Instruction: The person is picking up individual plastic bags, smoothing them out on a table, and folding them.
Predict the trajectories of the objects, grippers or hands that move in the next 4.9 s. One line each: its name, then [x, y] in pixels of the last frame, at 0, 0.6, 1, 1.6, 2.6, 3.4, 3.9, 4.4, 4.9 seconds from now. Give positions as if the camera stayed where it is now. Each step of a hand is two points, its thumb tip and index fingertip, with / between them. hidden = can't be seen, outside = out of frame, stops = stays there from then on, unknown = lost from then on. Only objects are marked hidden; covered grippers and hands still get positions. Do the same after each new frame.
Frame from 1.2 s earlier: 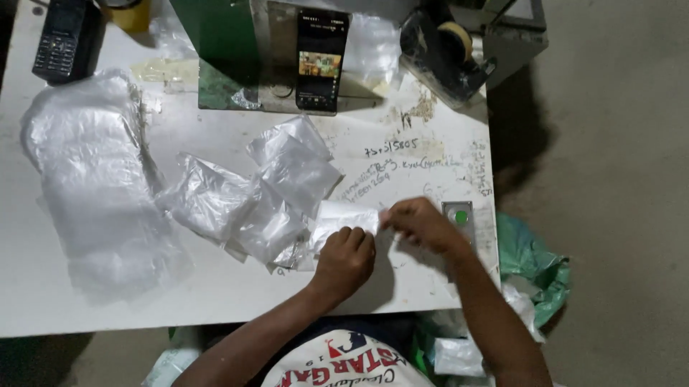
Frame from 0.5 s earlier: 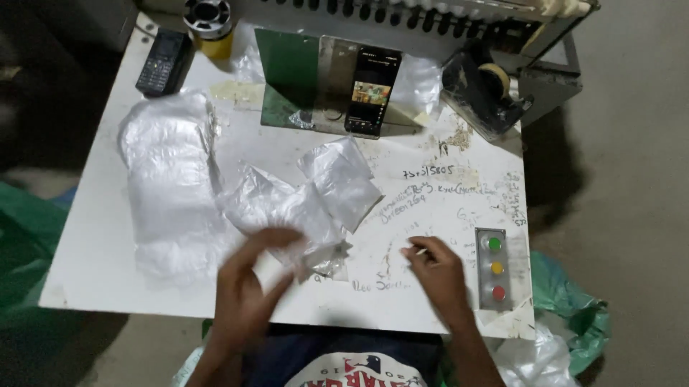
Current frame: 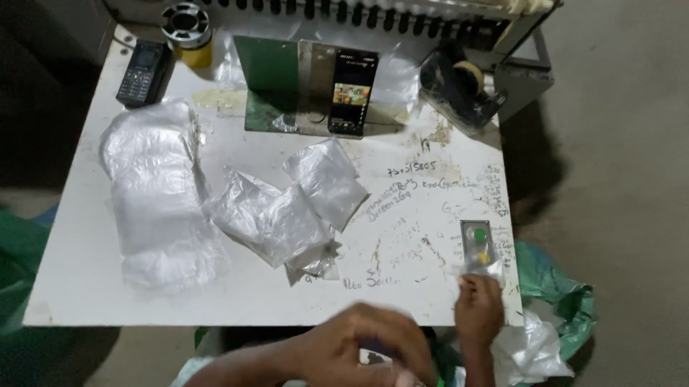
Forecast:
stack of clear plastic bags: [229, 59] [229, 59] [250, 50] [186, 55] [390, 290] [385, 264] [379, 263] [400, 256] [389, 286]
stack of clear plastic bags: [398, 81] [398, 81] [390, 65] [401, 146] [406, 182] stops
left hand: [392, 377]/[413, 371] [208, 67]/[208, 102] [237, 36]/[237, 51] [194, 68]/[173, 71] [388, 257]/[368, 260] [376, 260]/[356, 260] [381, 267]/[363, 247] [233, 237]/[217, 226] [214, 256]/[216, 245]
right hand: [462, 281]/[463, 278] [416, 104]/[431, 108] [376, 81]/[394, 79] [401, 181]/[410, 154] [412, 272]/[403, 259] [388, 303]/[427, 251] [383, 274]/[386, 264] [401, 260]/[410, 241] [399, 285]/[397, 270]

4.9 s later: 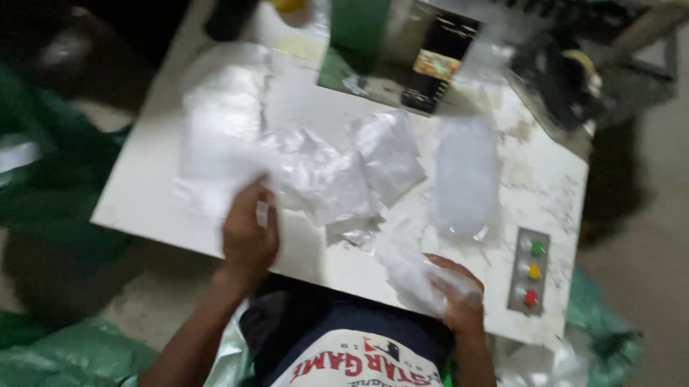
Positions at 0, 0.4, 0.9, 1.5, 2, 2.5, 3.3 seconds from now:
stack of clear plastic bags: [423, 274] [545, 312] [466, 278] [477, 279] [477, 260] [463, 245] [412, 229]
single clear plastic bag: [245, 177] [440, 255] [412, 248] [418, 246] [411, 243] [416, 237] hidden
left hand: [269, 202]/[273, 192] [429, 228]/[444, 237] [430, 217]/[423, 213] [428, 251]/[421, 256] [440, 246]/[439, 244] [467, 275]/[471, 274] [410, 240]/[419, 209]
right hand: [434, 276]/[436, 260] [548, 310]/[563, 307] [470, 299]/[464, 281] [472, 307]/[480, 268] [471, 261]/[472, 248] [468, 257]/[453, 251] [392, 217]/[417, 182]

